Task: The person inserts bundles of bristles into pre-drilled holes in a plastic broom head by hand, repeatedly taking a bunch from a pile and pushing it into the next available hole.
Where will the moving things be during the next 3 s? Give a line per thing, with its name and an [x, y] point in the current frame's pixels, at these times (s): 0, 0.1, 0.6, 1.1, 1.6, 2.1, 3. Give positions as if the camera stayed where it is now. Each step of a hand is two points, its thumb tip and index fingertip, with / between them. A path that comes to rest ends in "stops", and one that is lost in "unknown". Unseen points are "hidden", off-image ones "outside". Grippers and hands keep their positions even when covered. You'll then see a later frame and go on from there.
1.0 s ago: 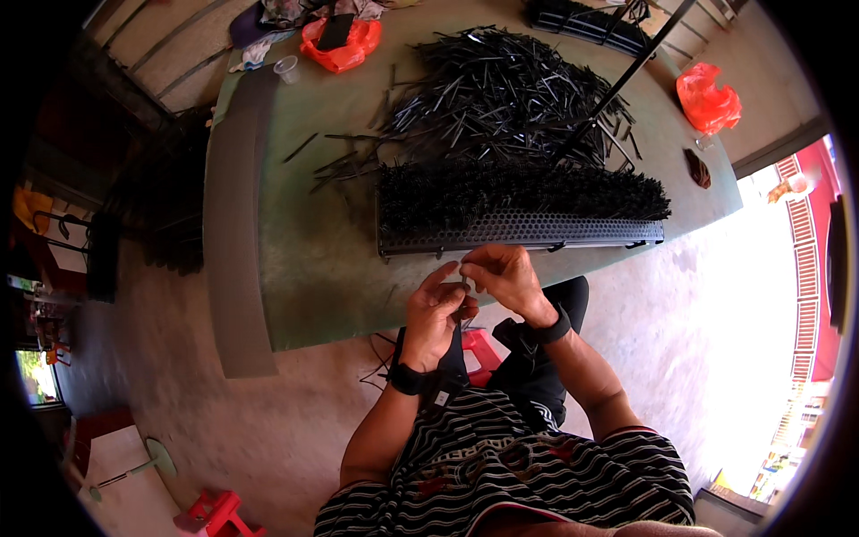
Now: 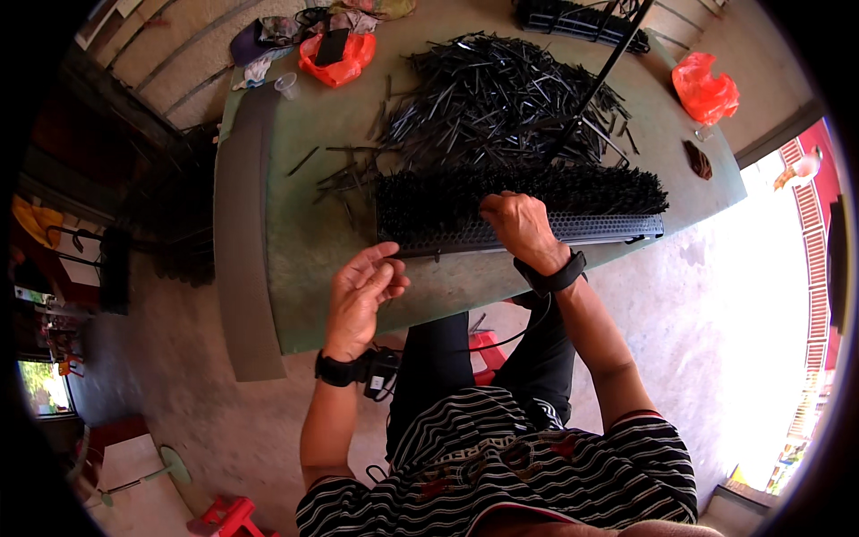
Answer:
left hand: [388, 266]/[393, 248] [355, 259]/[361, 238] [149, 162]/[166, 138] [346, 49]/[348, 45] [433, 98]/[425, 86] [455, 52]/[433, 38] [477, 64]/[455, 57]
right hand: [491, 212]/[490, 205] [497, 221]/[498, 211] [586, 279]/[588, 272] [574, 306]/[576, 303] [568, 314]/[572, 315] [570, 315]/[576, 317] [575, 322]/[581, 325]

